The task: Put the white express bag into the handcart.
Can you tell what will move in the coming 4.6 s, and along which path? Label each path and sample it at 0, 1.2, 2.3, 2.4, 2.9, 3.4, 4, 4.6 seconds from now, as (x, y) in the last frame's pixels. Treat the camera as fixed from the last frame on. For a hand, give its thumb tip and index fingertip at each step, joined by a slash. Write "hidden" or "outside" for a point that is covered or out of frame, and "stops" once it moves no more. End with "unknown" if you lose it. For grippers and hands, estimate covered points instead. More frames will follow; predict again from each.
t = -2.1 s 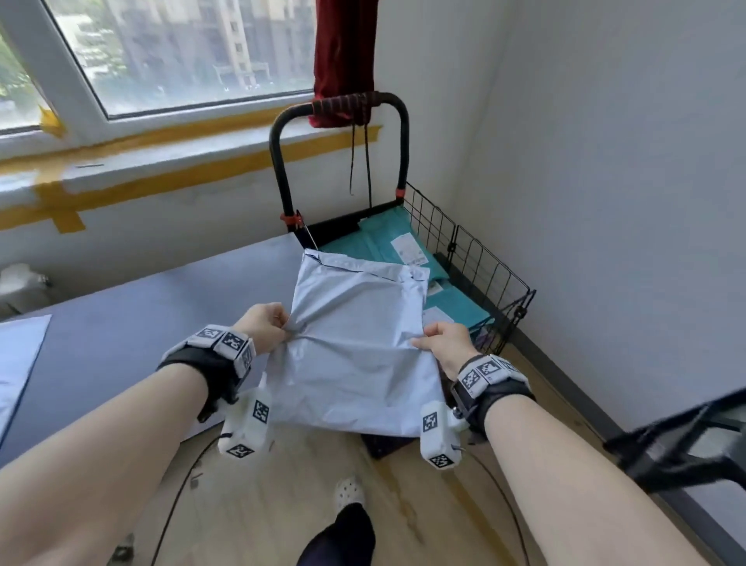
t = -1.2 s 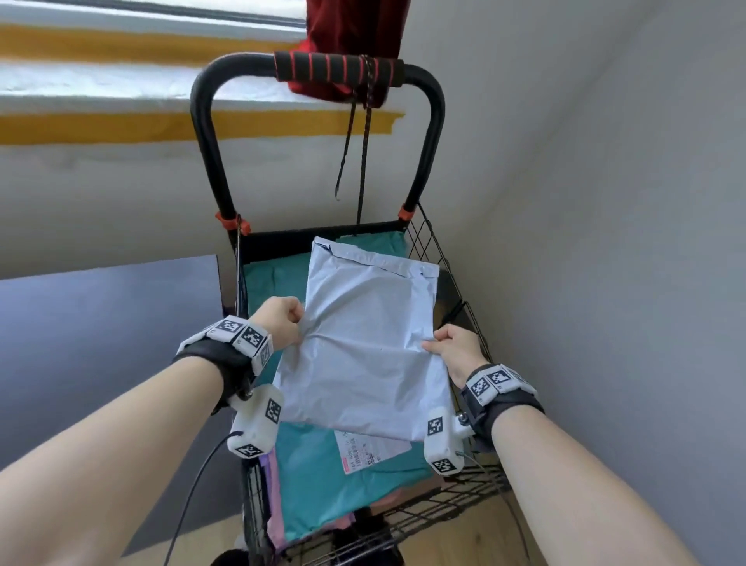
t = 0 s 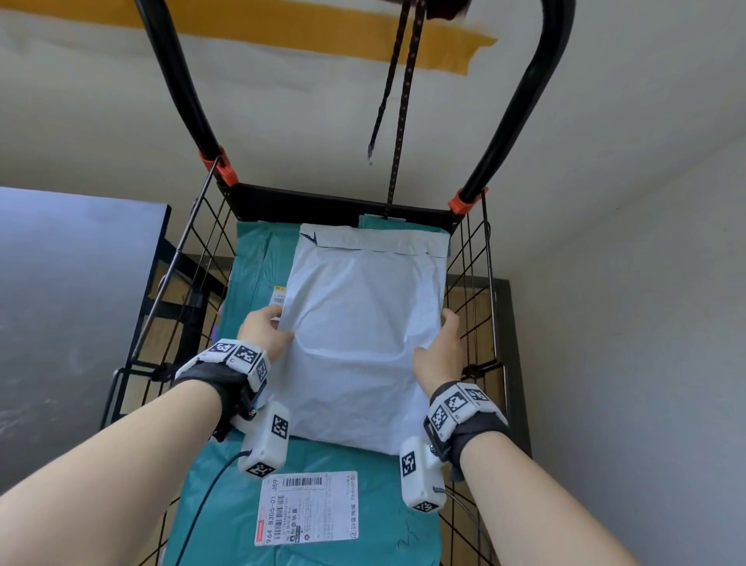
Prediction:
plain white express bag: (359, 336) (377, 339) (258, 391) stops
left hand: (291, 336)/(295, 318) (306, 379)/(304, 354) outside outside outside outside outside outside
right hand: (425, 348)/(443, 310) (393, 382)/(408, 361) outside outside outside outside outside outside

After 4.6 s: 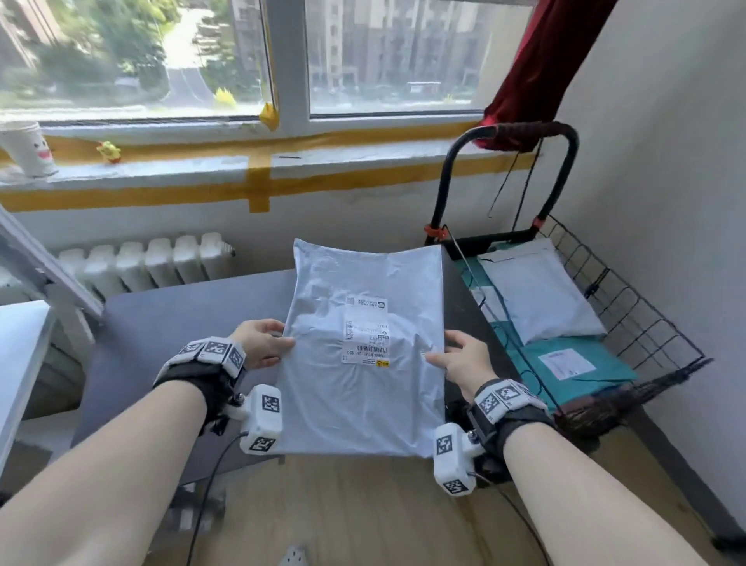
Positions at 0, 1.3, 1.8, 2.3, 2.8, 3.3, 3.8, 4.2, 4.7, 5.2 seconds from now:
plain white express bag: (540, 289) (540, 289) (540, 289) (540, 289) (557, 261) (542, 262) (516, 267) (508, 273) (501, 268) (501, 268)
white express bag with shipping label: (362, 350) (602, 292) (576, 315) (581, 316) (563, 280) stops
left hand: (295, 340)/(293, 336) (532, 294)/(512, 286) (506, 330)/(492, 334) (511, 338)/(492, 343) (499, 283)/(489, 287) (487, 281)/(486, 282) (465, 287)/(458, 289) (466, 296)/(452, 293) (477, 292)/(458, 277) (540, 302)/(533, 290)
right hand: (426, 361)/(435, 336) (638, 319)/(624, 302) (591, 346)/(575, 338) (577, 322)/(567, 318) (555, 288)/(548, 274) (545, 287)/(546, 271) (539, 299)/(525, 290) (535, 284)/(528, 273) (525, 296)/(520, 282) (518, 265)/(521, 254)

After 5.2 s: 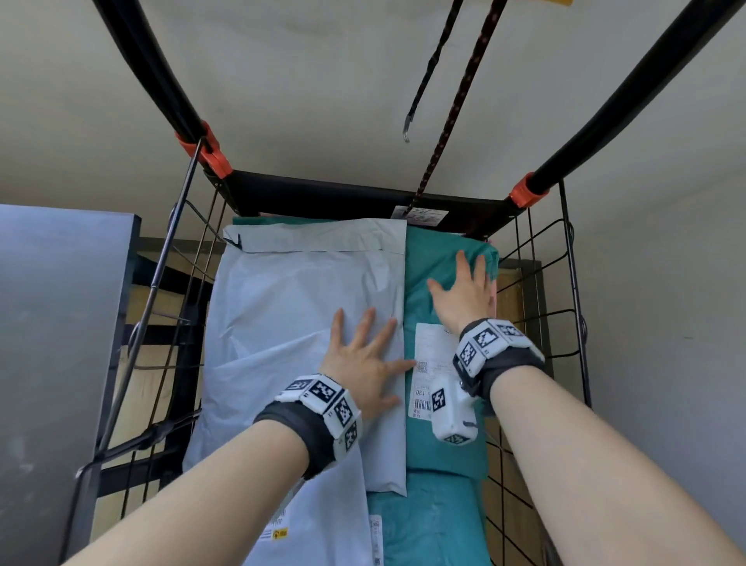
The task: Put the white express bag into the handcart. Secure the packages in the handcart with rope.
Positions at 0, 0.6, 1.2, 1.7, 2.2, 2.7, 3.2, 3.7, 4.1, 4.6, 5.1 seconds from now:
white express bag with shipping label: (291, 478) (285, 496) (311, 498) (336, 459) (317, 493) (312, 504) (306, 469) stops
dark bungee rope with metal hooks: (462, 93) (462, 93) (462, 93) (462, 93) (462, 93) (462, 93) (462, 93) (462, 93) (462, 93) (462, 93) (499, 12)
left hand: (406, 396)/(420, 352) (266, 377)/(272, 348) (305, 445)/(290, 355) (294, 396)/(291, 340) (264, 399)/(274, 342) (311, 476)/(280, 395) (321, 439)/(293, 352) outside/(398, 508) (385, 479)/(387, 405) (356, 247)/(355, 205) (368, 170)/(381, 170)
right hand: (431, 278)/(461, 250) (351, 395)/(360, 408) (402, 533)/(408, 520) (446, 545)/(463, 518) outside (389, 559)/(424, 555) (369, 494)/(385, 388) (385, 525)/(399, 422) (416, 437)/(430, 389) (468, 153)/(494, 124) outside/(488, 17)

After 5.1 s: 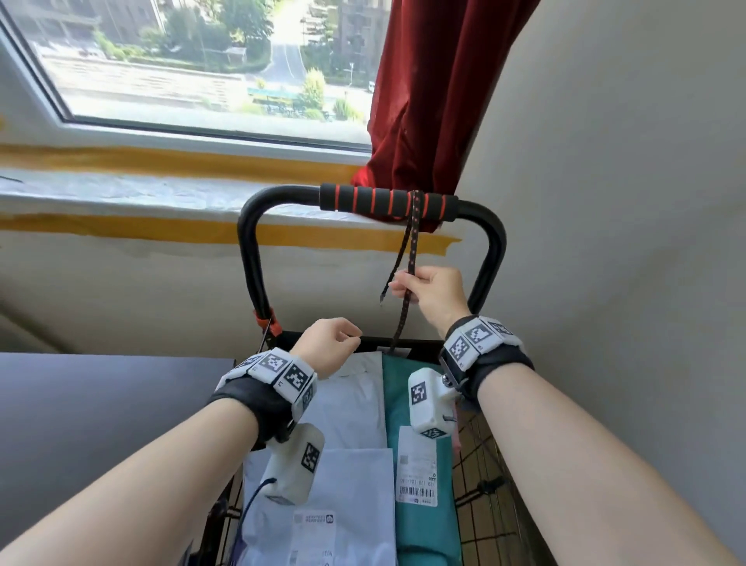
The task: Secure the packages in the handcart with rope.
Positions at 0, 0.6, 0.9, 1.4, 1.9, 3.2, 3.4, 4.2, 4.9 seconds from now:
dark bungee rope with metal hooks: (411, 263) (405, 469) outside outside outside outside outside outside (338, 553)
left hand: (356, 335)/(361, 334) (422, 431)/(421, 431) (389, 534)/(399, 536) outside outside (324, 559)/(329, 552) (318, 541)/(321, 534) (260, 517)/(266, 511) (254, 492)/(261, 486)
right hand: (400, 276)/(397, 281) (388, 524)/(384, 515) outside outside outside (351, 468)/(353, 465) (332, 488)/(336, 505) (289, 442)/(274, 438) (281, 433)/(283, 444)

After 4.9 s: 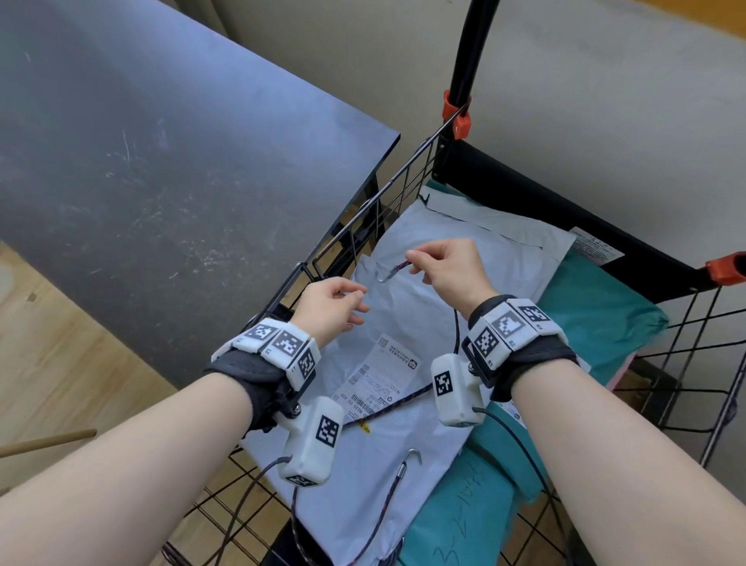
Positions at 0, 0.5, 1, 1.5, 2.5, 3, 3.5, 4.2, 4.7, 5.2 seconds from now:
dark bungee rope with metal hooks: (408, 399) (379, 384) (368, 390) (369, 385) (386, 286) (387, 325) (411, 350) (415, 326) (432, 346) (405, 303)
left hand: (357, 289)/(366, 289) (343, 296)/(353, 294) (342, 306)/(351, 303) (347, 270)/(356, 276) (337, 343)/(348, 329) (322, 452)/(354, 433) (444, 477)/(433, 415) (474, 526)/(465, 499) (504, 539)/(498, 512) (525, 485)/(512, 463)
right hand: (409, 250)/(406, 262) (383, 240)/(378, 231) (379, 247)/(346, 239) (373, 245)/(348, 249) (403, 322)/(400, 324) (416, 407)/(418, 424) (479, 473)/(472, 466) (500, 459)/(498, 466) (562, 514)/(554, 485) (586, 503)/(586, 484)

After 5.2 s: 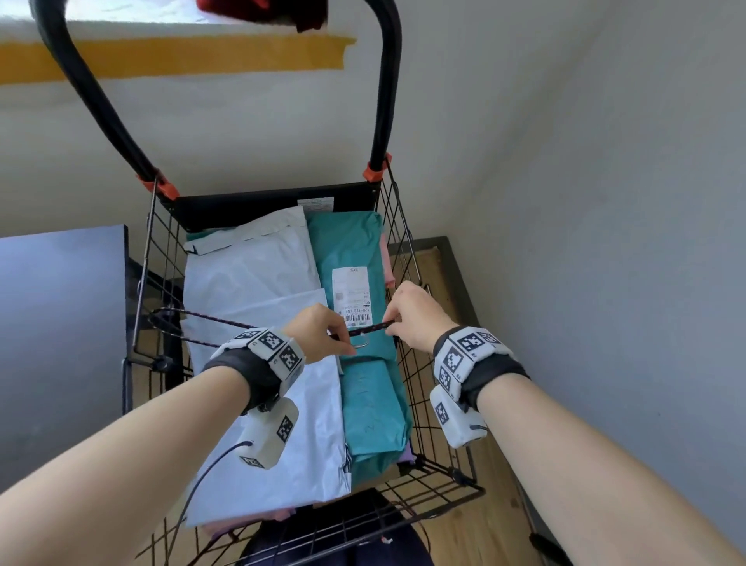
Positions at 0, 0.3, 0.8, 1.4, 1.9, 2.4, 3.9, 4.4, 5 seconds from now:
dark bungee rope with metal hooks: (216, 320) (213, 307) (208, 303) (214, 310) (237, 311) (250, 314) (256, 298) (250, 298) (264, 312)
left hand: (355, 347)/(345, 344) (345, 337)/(336, 335) (350, 344)/(342, 340) (353, 335)/(344, 337) (346, 354)/(339, 351) (327, 344)/(328, 344) (326, 328)/(325, 328) (324, 352)/(325, 351) (331, 369)/(330, 369)
right hand: (386, 328)/(383, 321) (382, 312)/(374, 305) (365, 341)/(365, 328) (375, 312)/(361, 336) (383, 307)/(378, 306) (368, 275)/(363, 272) (376, 278)/(376, 281) (362, 341)/(362, 332) (338, 375)/(339, 369)

